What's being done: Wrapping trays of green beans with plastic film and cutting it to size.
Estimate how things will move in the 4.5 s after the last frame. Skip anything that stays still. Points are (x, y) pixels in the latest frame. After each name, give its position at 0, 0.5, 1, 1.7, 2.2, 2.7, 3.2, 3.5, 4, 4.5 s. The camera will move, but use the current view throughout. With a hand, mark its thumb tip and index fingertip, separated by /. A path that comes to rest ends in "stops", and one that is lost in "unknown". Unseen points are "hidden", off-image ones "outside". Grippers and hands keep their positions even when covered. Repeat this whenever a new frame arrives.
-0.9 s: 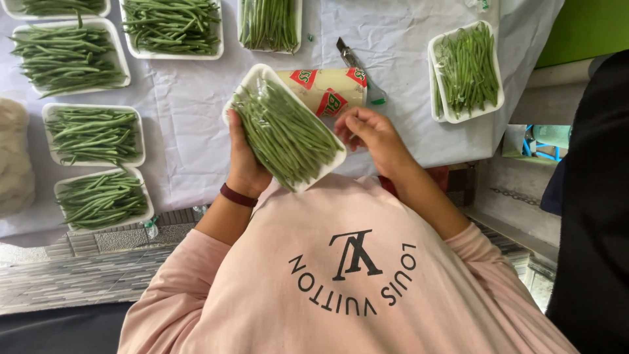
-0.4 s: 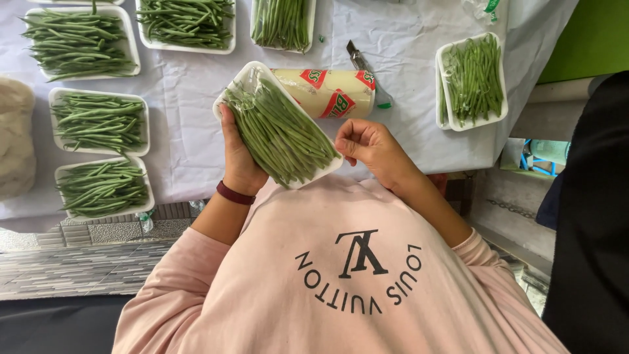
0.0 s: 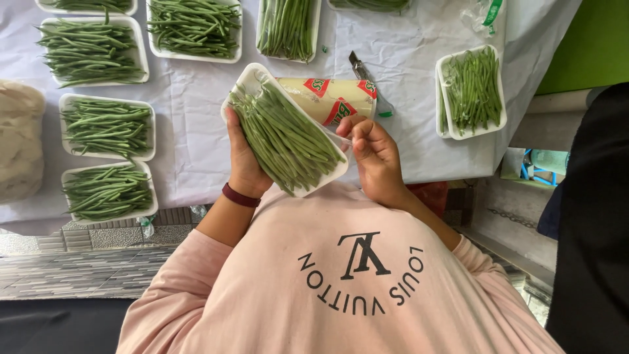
film-wrapped white tray of green beans: (285, 131) (282, 130) (281, 126) (297, 129) (322, 146) (312, 72) (303, 123) (304, 130) (313, 139) (326, 153)
left hand: (227, 97)/(278, 98) (219, 97)/(269, 97) (216, 96)/(256, 101) (239, 99)/(273, 103) (329, 94)/(319, 97) (235, 96)/(287, 74) (262, 98)/(289, 102) (271, 99)/(296, 115) (285, 106)/(308, 125) (300, 114)/(316, 125)
right hand: (358, 139)/(356, 146) (352, 132)/(352, 135) (344, 135)/(342, 135) (341, 143)/(332, 143) (365, 74)/(339, 82) (383, 88)/(363, 72) (356, 73)/(343, 87) (362, 68)/(362, 77) (385, 68)/(379, 77) (358, 96)/(351, 103)

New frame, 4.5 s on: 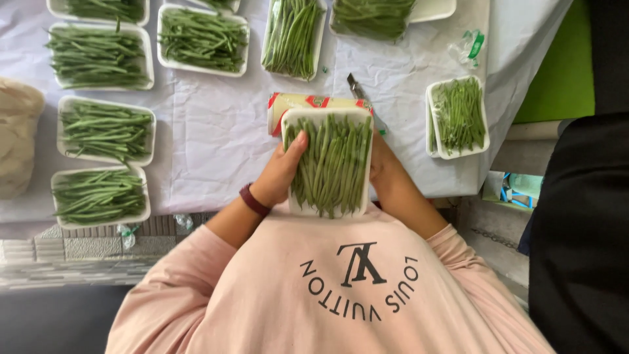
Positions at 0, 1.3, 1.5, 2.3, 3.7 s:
film-wrapped white tray of green beans: (328, 162) (301, 143) (302, 136) (322, 133) (446, 123)
left hand: (308, 123)/(321, 135) (255, 107)/(299, 108) (256, 109)/(299, 108) (287, 96)/(327, 106) (174, 203)/(185, 199)
right hand: (360, 111)/(352, 117) (333, 154)/(319, 150) (335, 154)/(320, 144) (337, 150)/(337, 128) (451, 112)/(465, 106)

